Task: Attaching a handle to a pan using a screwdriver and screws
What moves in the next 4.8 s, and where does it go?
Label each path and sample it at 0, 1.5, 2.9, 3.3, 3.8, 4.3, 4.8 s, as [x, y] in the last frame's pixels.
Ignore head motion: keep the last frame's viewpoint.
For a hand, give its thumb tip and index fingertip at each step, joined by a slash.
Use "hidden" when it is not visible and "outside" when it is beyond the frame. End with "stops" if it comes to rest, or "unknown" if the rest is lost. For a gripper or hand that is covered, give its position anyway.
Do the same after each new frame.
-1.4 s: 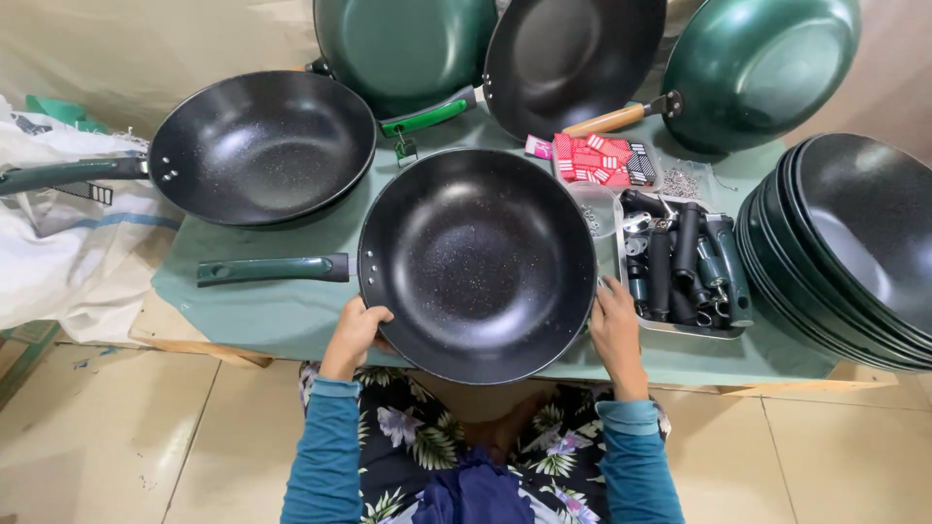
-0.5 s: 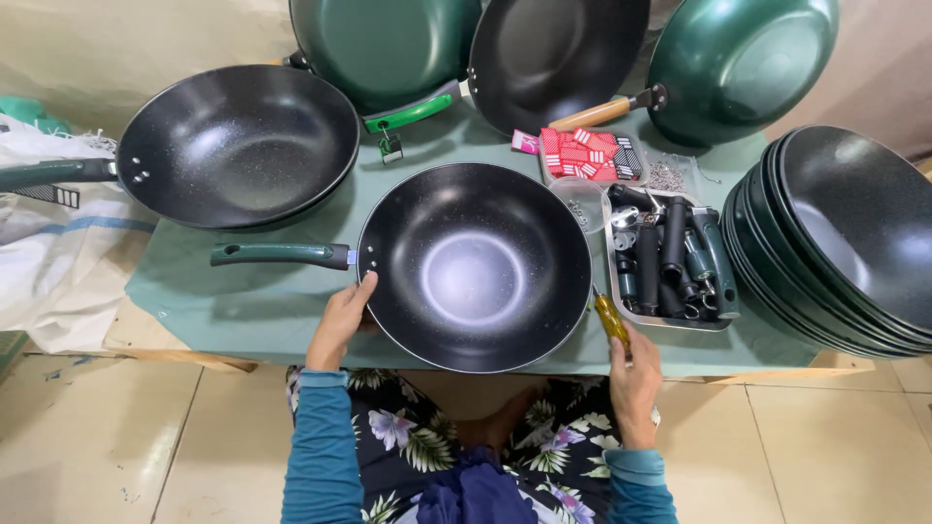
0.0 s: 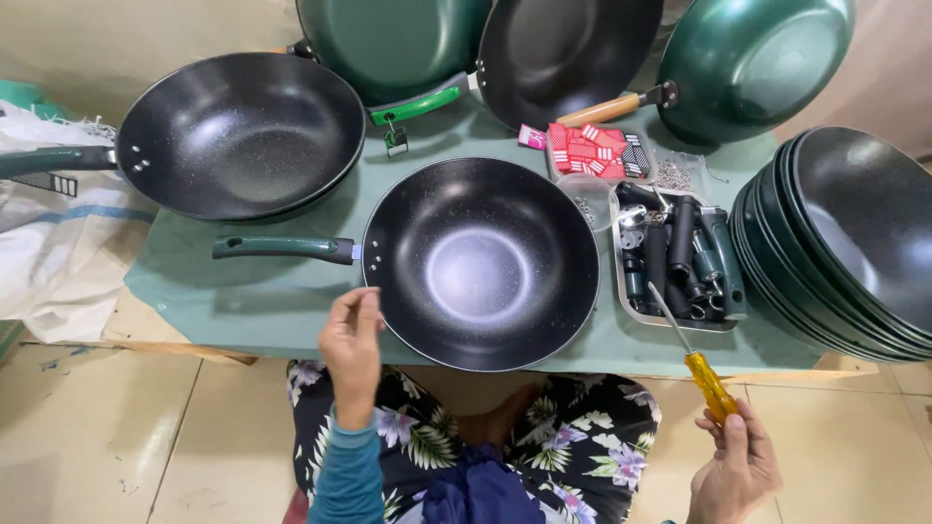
yellow-handled screwdriver: [695, 361] [440, 243] stops
left hand: [371, 300]/[375, 292] [369, 248]/[367, 244] stops
right hand: [736, 417]/[742, 403] [493, 245]/[487, 232] [493, 245]/[490, 233] [494, 245]/[490, 233] [498, 236]/[494, 215] stops

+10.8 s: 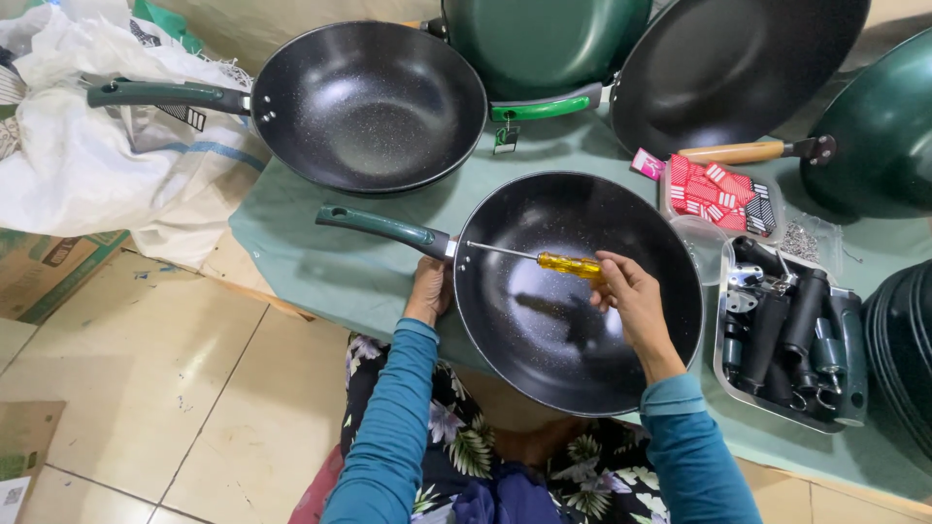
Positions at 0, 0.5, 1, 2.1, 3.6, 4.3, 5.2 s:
left hand: [467, 244]/[464, 235] [466, 245]/[463, 238] [468, 246]/[466, 236] [467, 244]/[465, 238] [454, 253]/[455, 254] stops

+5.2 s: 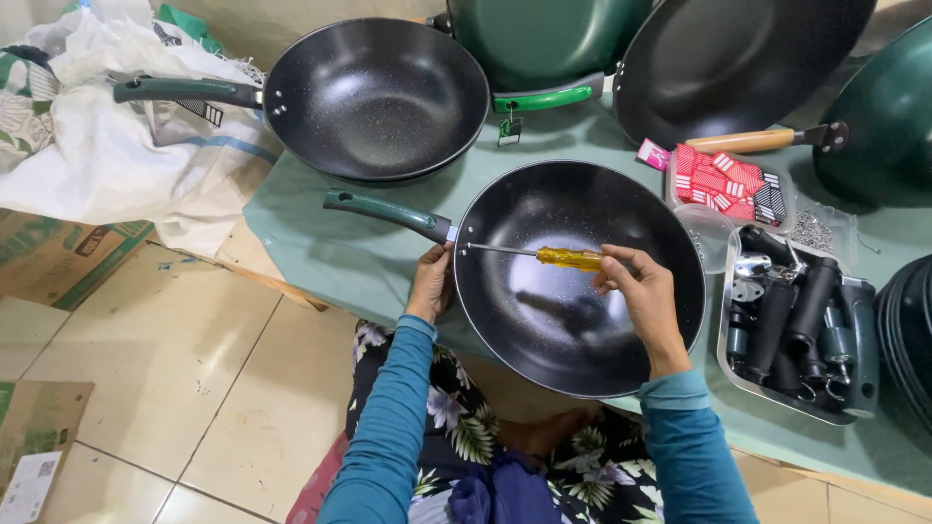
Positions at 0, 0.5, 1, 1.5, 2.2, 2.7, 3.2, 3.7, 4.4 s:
right hand: [605, 259]/[604, 247] [608, 260]/[599, 251] [606, 263]/[601, 254] [604, 265]/[599, 261] [599, 273]/[597, 266] [602, 269]/[603, 259] stops

